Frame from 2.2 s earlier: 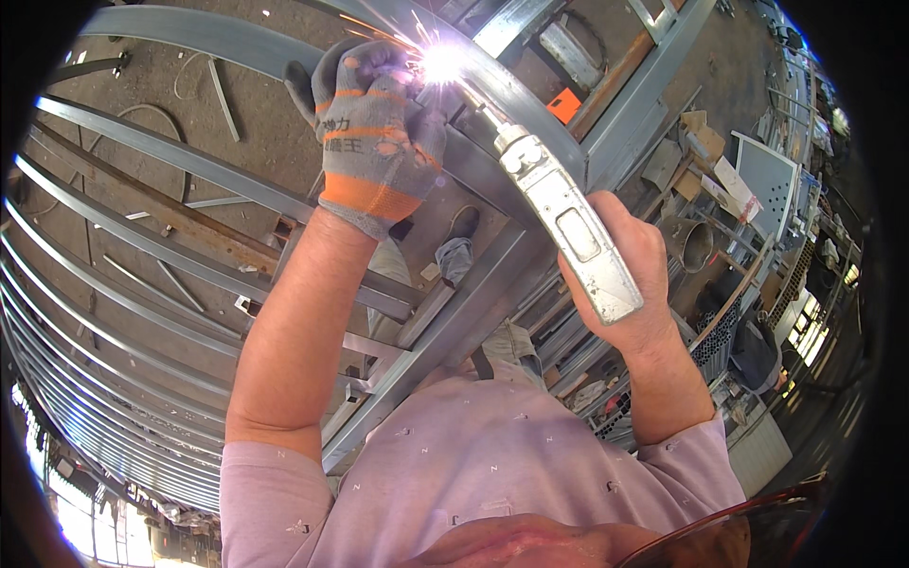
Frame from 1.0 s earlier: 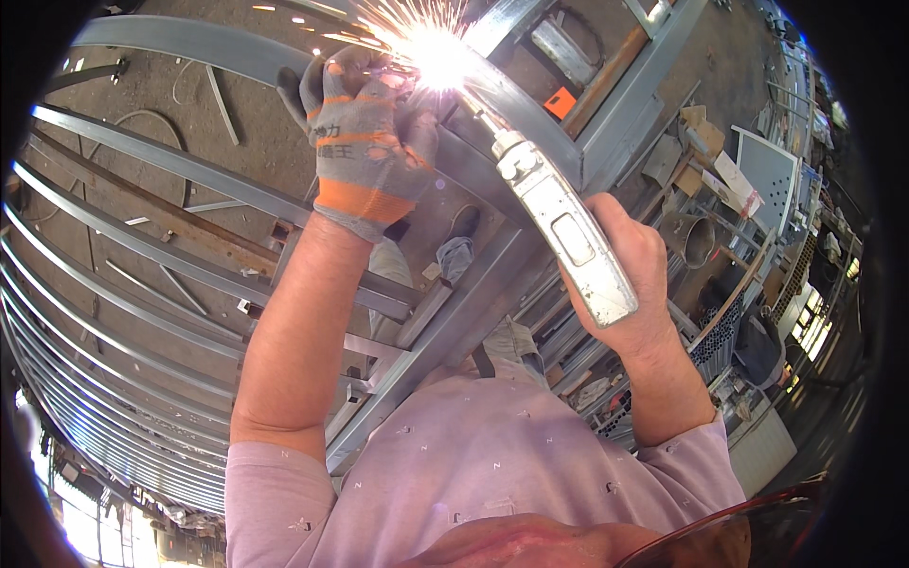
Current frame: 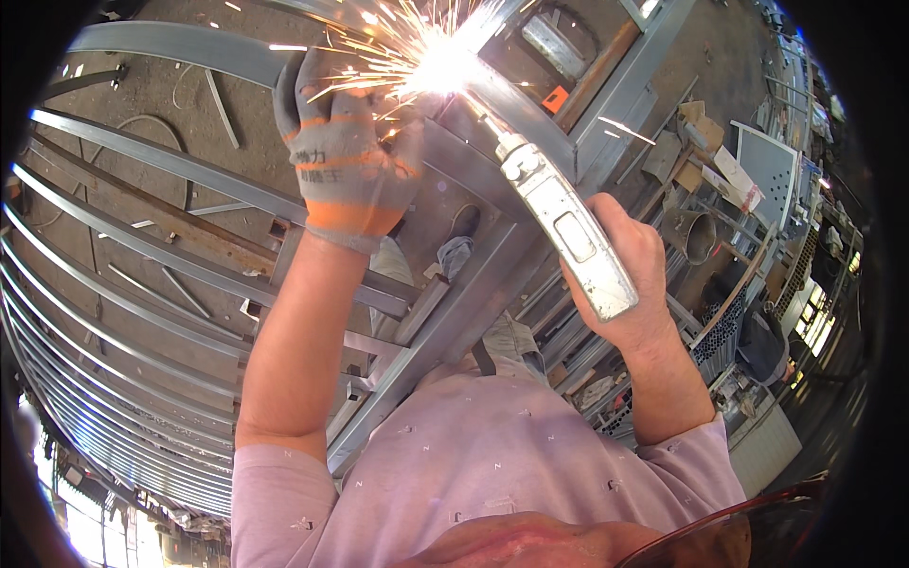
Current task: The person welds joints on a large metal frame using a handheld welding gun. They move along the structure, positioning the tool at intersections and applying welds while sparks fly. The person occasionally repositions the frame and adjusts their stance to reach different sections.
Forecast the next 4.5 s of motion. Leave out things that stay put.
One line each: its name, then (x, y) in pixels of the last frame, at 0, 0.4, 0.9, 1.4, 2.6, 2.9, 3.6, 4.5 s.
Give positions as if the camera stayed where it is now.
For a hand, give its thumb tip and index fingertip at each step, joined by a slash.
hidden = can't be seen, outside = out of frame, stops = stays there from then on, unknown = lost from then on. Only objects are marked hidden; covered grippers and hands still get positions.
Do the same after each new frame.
silver handheld welding gun: (564, 224) (567, 225) (573, 225) (569, 258) (517, 251) (515, 253) (522, 253) (534, 258)
left hand: (417, 114)/(385, 83) (348, 165)/(321, 129) (332, 247)/(302, 218) (355, 305)/(332, 280) (360, 303)/(337, 278) (360, 304)/(341, 280) (355, 304)/(334, 278) (358, 304)/(333, 275)
right hand: (569, 248)/(582, 227) (571, 248)/(586, 229) (578, 252)/(590, 235) (571, 273)/(578, 249) (510, 269)/(543, 243) (508, 266)/(543, 240) (514, 265)/(549, 244) (530, 267)/(562, 254)

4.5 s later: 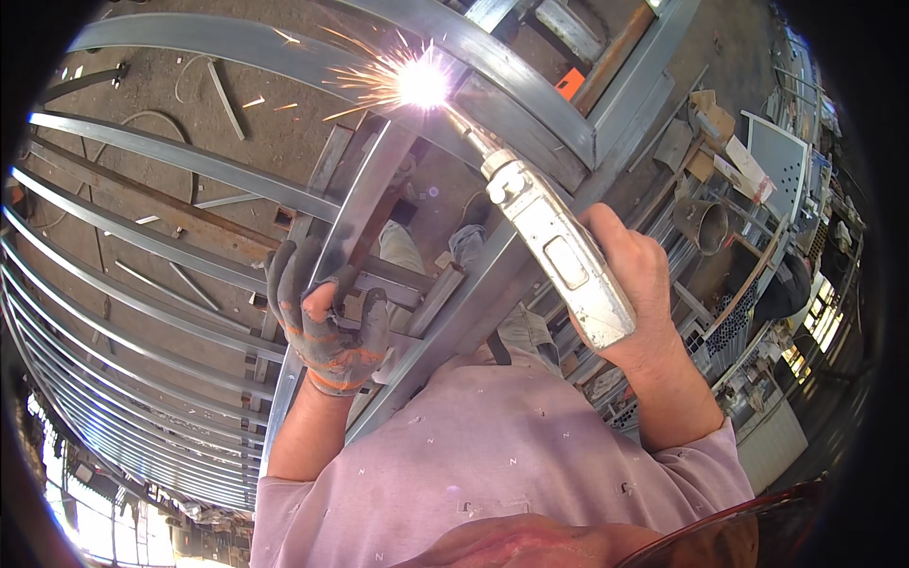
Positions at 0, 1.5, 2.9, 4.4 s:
silver handheld welding gun: (554, 247) (575, 258) (577, 211) (593, 217)
right hand: (550, 256)/(582, 242) (579, 273)/(596, 256) (582, 231)/(598, 213) (594, 239)/(610, 220)

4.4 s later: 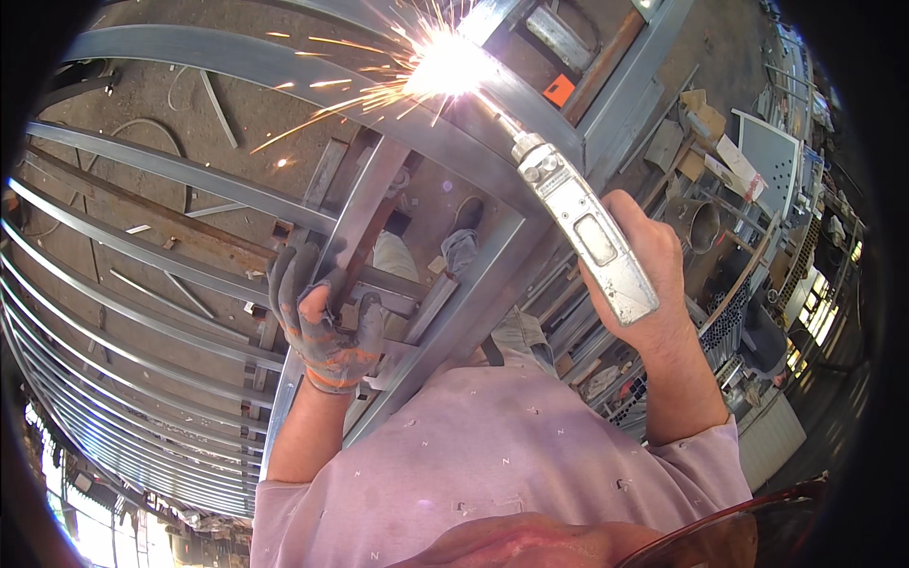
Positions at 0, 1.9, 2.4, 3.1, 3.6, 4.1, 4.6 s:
silver handheld welding gun: (584, 226) hidden (209, 15) (300, 33) (304, 24) (309, 27) (318, 28)
left hand: (366, 298)/(334, 272) (727, 365)/(741, 340) (714, 420)/(724, 394) (710, 425)/(721, 393) (716, 404)/(728, 373) (706, 410)/(721, 378) (710, 415)/(715, 377)

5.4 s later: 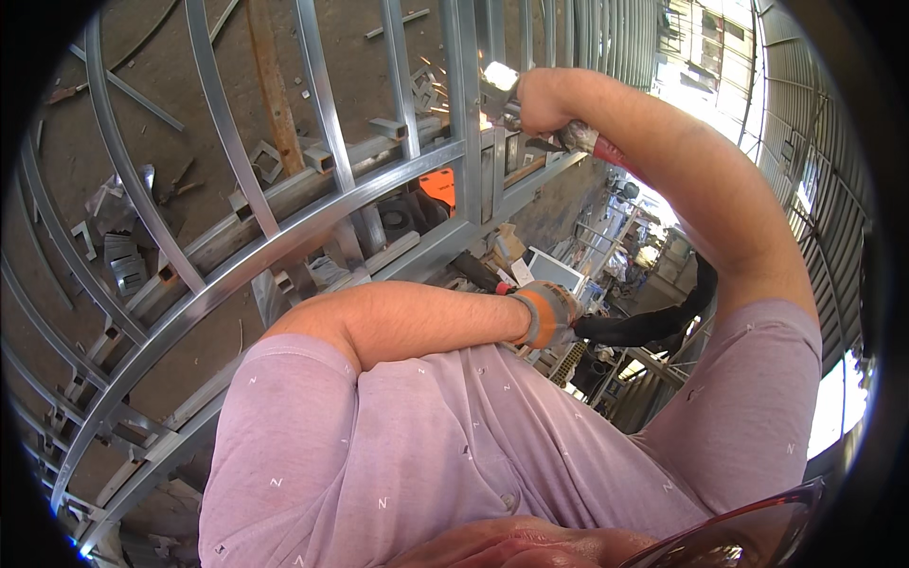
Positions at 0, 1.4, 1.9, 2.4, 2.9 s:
silver handheld welding gun: (500, 85) (724, 160) (657, 188) (625, 143) (577, 101)
red and black welding hose: (702, 295) (614, 288) (564, 306) (582, 279) (558, 278)
left hand: (563, 338)/(564, 325) (529, 316)/(528, 288) (516, 362)/(520, 336) (548, 428)/(580, 391) (565, 400)/(549, 371)
right hand: (540, 133)/(543, 123) (701, 160)/(693, 166) (650, 181)/(640, 183) (619, 132)/(602, 138) (560, 98)/(549, 109)

